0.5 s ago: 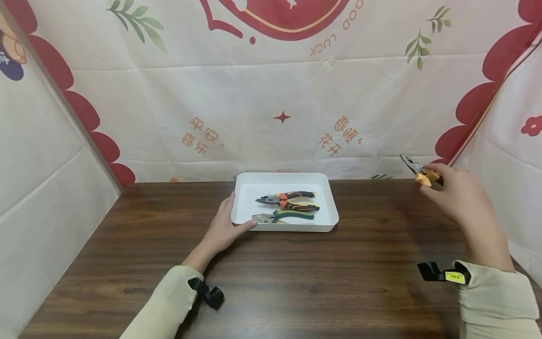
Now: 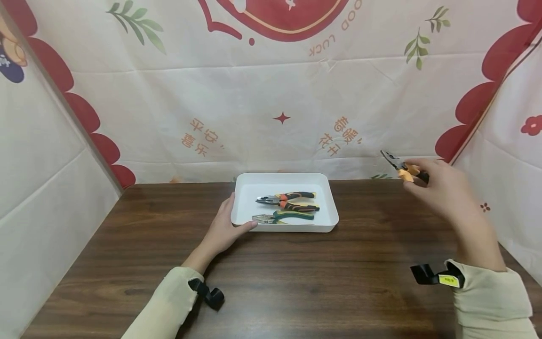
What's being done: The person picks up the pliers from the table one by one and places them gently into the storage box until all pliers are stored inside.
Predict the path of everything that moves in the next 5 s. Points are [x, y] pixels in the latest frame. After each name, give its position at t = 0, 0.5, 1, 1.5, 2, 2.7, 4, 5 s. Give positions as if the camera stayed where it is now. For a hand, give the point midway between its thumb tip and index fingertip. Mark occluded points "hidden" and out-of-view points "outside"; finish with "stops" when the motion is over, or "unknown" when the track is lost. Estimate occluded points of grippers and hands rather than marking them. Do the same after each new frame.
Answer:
pliers with yellow-orange and black handles: [405, 170] [380, 171] [355, 168] [326, 171] [303, 175] [293, 194] [283, 214] [284, 217]
right hand: [412, 173] [388, 172] [364, 170] [335, 173] [314, 178] [303, 196] [291, 216] [292, 217]

